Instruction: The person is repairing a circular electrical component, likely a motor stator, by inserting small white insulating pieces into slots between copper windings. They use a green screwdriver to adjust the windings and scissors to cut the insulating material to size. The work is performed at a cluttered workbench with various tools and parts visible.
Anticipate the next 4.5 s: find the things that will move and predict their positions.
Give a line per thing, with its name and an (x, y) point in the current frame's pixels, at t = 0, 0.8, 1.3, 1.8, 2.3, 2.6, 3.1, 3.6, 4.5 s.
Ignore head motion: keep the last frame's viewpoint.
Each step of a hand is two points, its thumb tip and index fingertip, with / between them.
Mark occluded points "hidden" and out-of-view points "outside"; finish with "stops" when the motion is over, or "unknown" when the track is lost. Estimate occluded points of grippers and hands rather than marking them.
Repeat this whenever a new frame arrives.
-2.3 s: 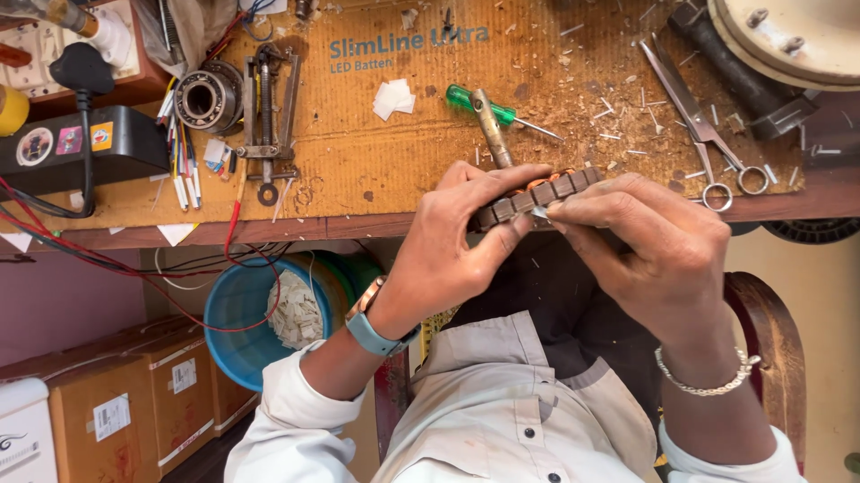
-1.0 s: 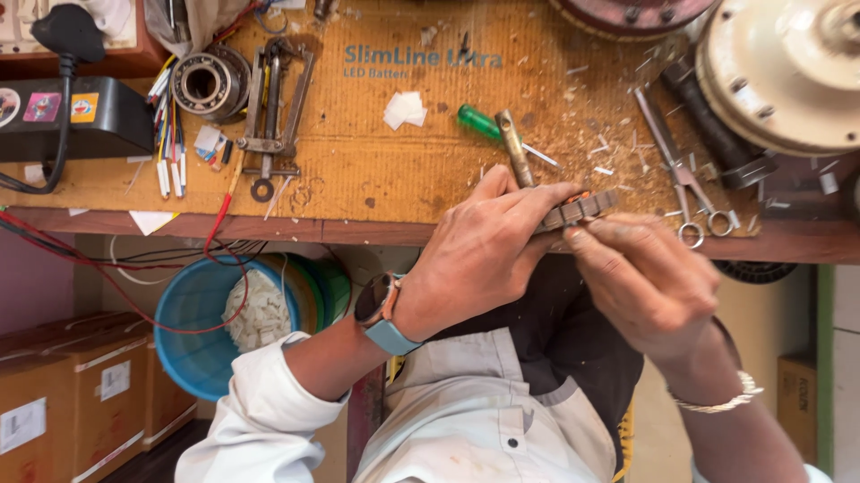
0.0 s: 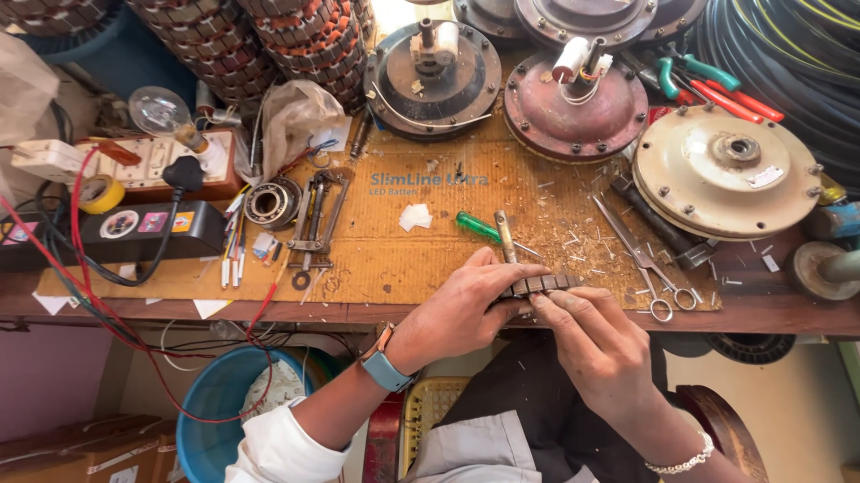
motor stator with copper windings and shaft: (529, 286) (526, 310) (533, 316) (533, 313) (529, 314) (529, 315) (530, 315) (536, 290) (544, 301)
left hand: (520, 310)/(548, 269) (536, 337)/(524, 279) (539, 343)/(528, 306) (531, 340)/(531, 303) (536, 343)/(526, 311) (533, 342)/(527, 312) (532, 340)/(527, 312) (543, 308)/(546, 265) (551, 324)/(545, 266)
right hand: (555, 313)/(541, 294) (535, 324)/(552, 286) (539, 339)/(557, 301) (542, 337)/(556, 306) (544, 336)/(554, 314) (544, 337)/(553, 315) (541, 335)/(556, 317) (559, 312)/(572, 304) (550, 310)/(577, 298)

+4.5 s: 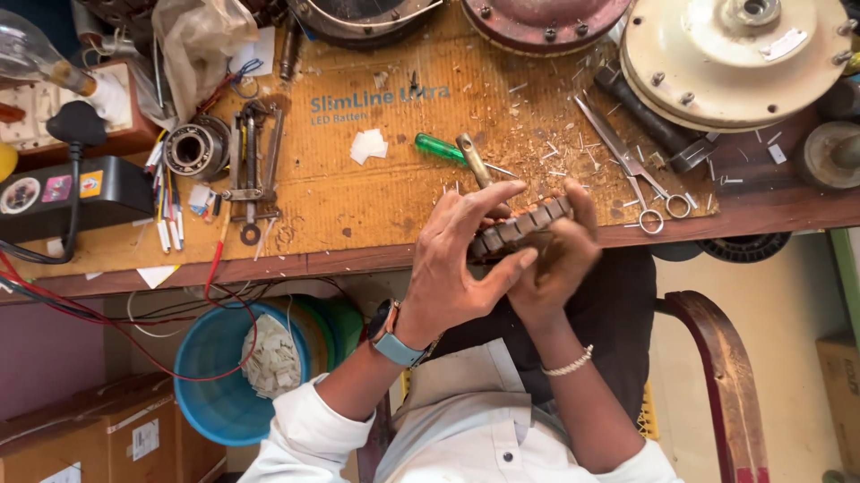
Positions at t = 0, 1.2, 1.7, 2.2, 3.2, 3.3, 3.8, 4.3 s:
motor stator with copper windings and shaft: (517, 228) (503, 248) (505, 249) (511, 222) (522, 207) stops
green-handled screwdriver: (457, 156) (457, 156) (463, 136) (684, 250) (651, 277) (648, 274) (630, 275) (611, 256)
left hand: (527, 255)/(517, 188) (503, 276)/(474, 237) (505, 269)/(484, 244) (523, 256)/(507, 234) (542, 250)/(541, 209) (544, 248)/(542, 203) (542, 243)/(546, 204) (538, 237)/(533, 190)
right hand: (526, 236)/(556, 218) (579, 288)/(573, 256) (468, 144)/(449, 102) (663, 248)/(703, 229) (620, 257)/(685, 238) (618, 257)/(681, 233) (588, 252)/(632, 242) (575, 235)/(606, 211)

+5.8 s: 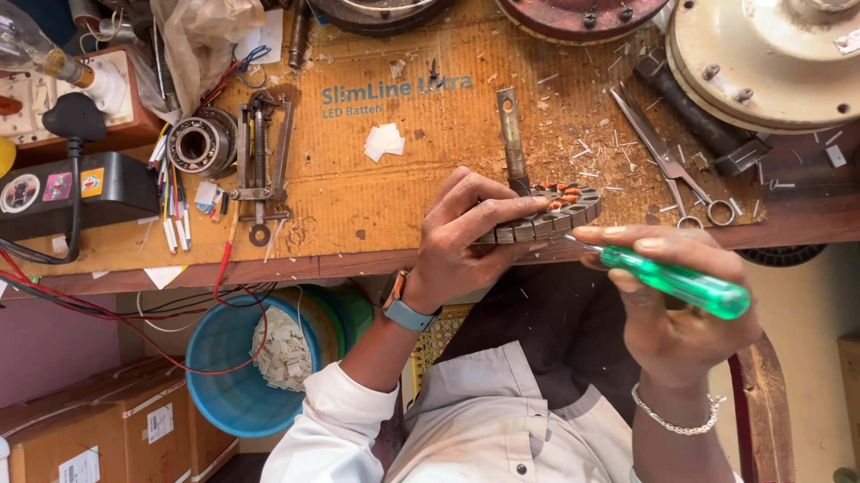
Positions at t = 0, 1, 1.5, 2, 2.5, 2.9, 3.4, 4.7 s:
motor stator with copper windings and shaft: (531, 215) (527, 205) (494, 191) (492, 206) (526, 149) (537, 158) (524, 161) (517, 166)
green-handled screwdriver: (652, 271) (671, 282) (690, 268) (652, 249) (524, 242) (542, 253) (676, 272) (602, 213)
left hand: (534, 243)/(538, 197) (527, 224)/(524, 180) (470, 209)/(482, 165) (460, 217)/(478, 179) (530, 193)/(521, 133) (541, 186)/(538, 127) (491, 190)/(525, 147) (518, 200)/(558, 147)
right hand: (616, 267)/(650, 241) (631, 272)/(655, 241) (662, 274)/(674, 245) (634, 259)/(637, 232) (518, 258)/(515, 233) (536, 269)/(532, 245) (657, 279)/(682, 258) (568, 206)/(597, 191)

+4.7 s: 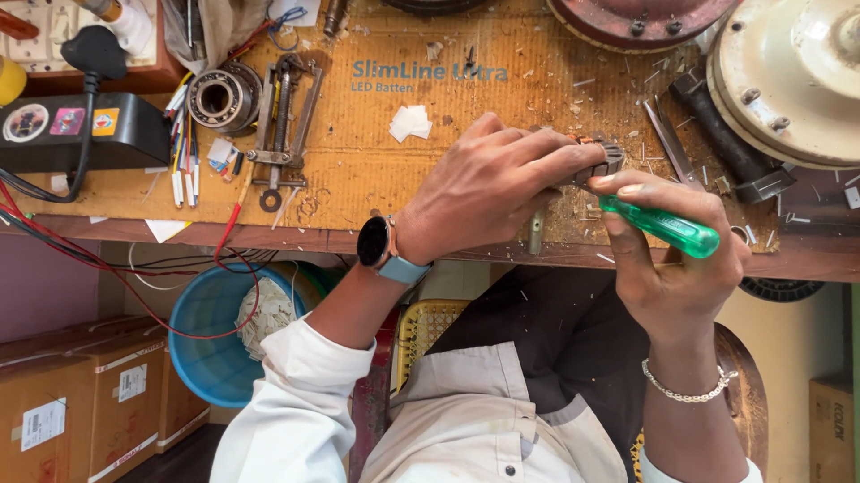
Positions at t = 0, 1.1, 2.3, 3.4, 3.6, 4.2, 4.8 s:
green-handled screwdriver: (638, 216) (685, 237) (772, 223) (599, 122) stops
steel scissors: (688, 177) (688, 177) (688, 177) (688, 177) (688, 177) (688, 177) (699, 207)
left hand: (548, 196)/(600, 145) (527, 188)/(581, 150) (554, 216)/(581, 136) (539, 189)/(562, 139) (536, 186)/(563, 147) (415, 190)/(395, 134) (398, 224)/(387, 188)
right hand: (604, 206)/(638, 193) (660, 236)/(694, 222) (719, 211)/(743, 188) (573, 180)/(568, 128) (560, 193)/(571, 137) (723, 262)/(730, 250) (699, 287)/(722, 266)

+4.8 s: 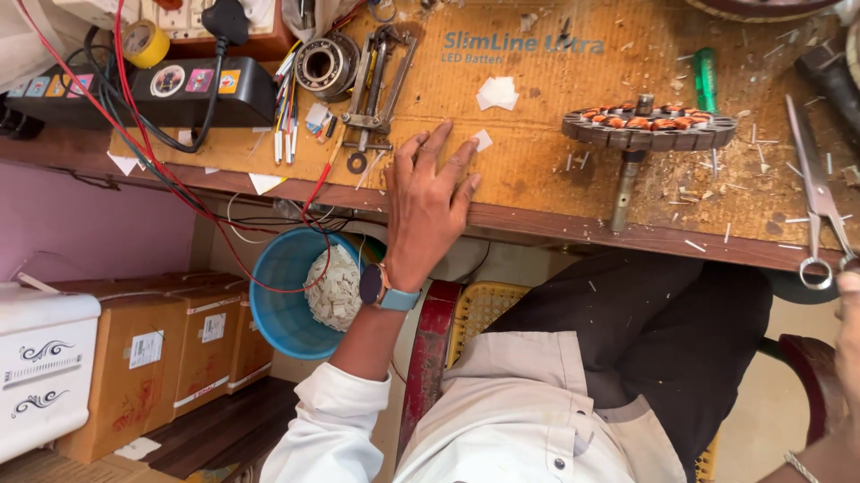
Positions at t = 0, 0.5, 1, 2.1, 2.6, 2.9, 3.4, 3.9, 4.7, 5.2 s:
steel scissors: (820, 199) (839, 217) (696, 301) (589, 326) (641, 316) (618, 323) (599, 326) (637, 327) (653, 327) (604, 336)
small white insulating paper piece: (481, 140) (519, 229) (619, 253) (582, 258) (584, 261) (603, 292) (605, 278) (605, 263) (610, 259) (614, 274)
left hand: (476, 180)/(471, 142) (499, 234)/(509, 230) (607, 254)/(615, 236) (577, 252)/(576, 254) (578, 265)/(584, 242) (597, 286)/(603, 275) (599, 273)/(601, 270) (595, 258)/(601, 252) (602, 258)/(613, 236) (613, 267)/(613, 259)
right hand: (804, 288)/(838, 268) (820, 302)/outside (630, 351)/(640, 307) (566, 397)/(564, 380) (590, 389)/(587, 345) (581, 389)/(570, 347) (569, 414)/(561, 366) (588, 384)/(575, 358) (599, 402)/(587, 350) (571, 421)/(561, 366)

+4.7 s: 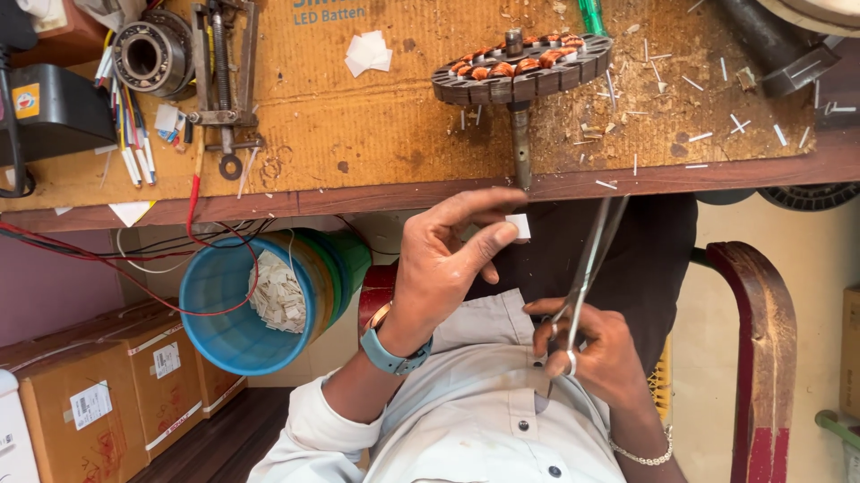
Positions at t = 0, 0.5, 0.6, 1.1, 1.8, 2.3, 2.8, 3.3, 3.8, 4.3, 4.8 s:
steel scissors: (585, 279) (540, 299) (539, 300) (538, 298) (709, 260) (707, 101) (669, 100) stops
small white insulating paper piece: (517, 227) (527, 240) (527, 241) (524, 242) (559, 268) (568, 310) (579, 268) (688, 294) (694, 297) (643, 267) (648, 263)
left hand: (508, 229)/(517, 200) (524, 234)/(524, 223) (524, 234)/(523, 225) (519, 236)/(518, 228) (544, 273)/(555, 248) (558, 313)/(562, 304) (570, 270)/(565, 263) (690, 305)/(686, 288) (680, 295)/(673, 289) (633, 281)/(632, 272) (641, 281)/(644, 268)
right hand: (545, 369)/(532, 312) (522, 394)/(510, 333) (523, 393)/(510, 333) (528, 389)/(519, 343) (644, 318)/(650, 277) (738, 180)/(754, 149) (611, 282)/(609, 243) (682, 298)/(699, 287) (707, 316)/(732, 303) (655, 267)/(656, 256) (649, 251)/(668, 232)

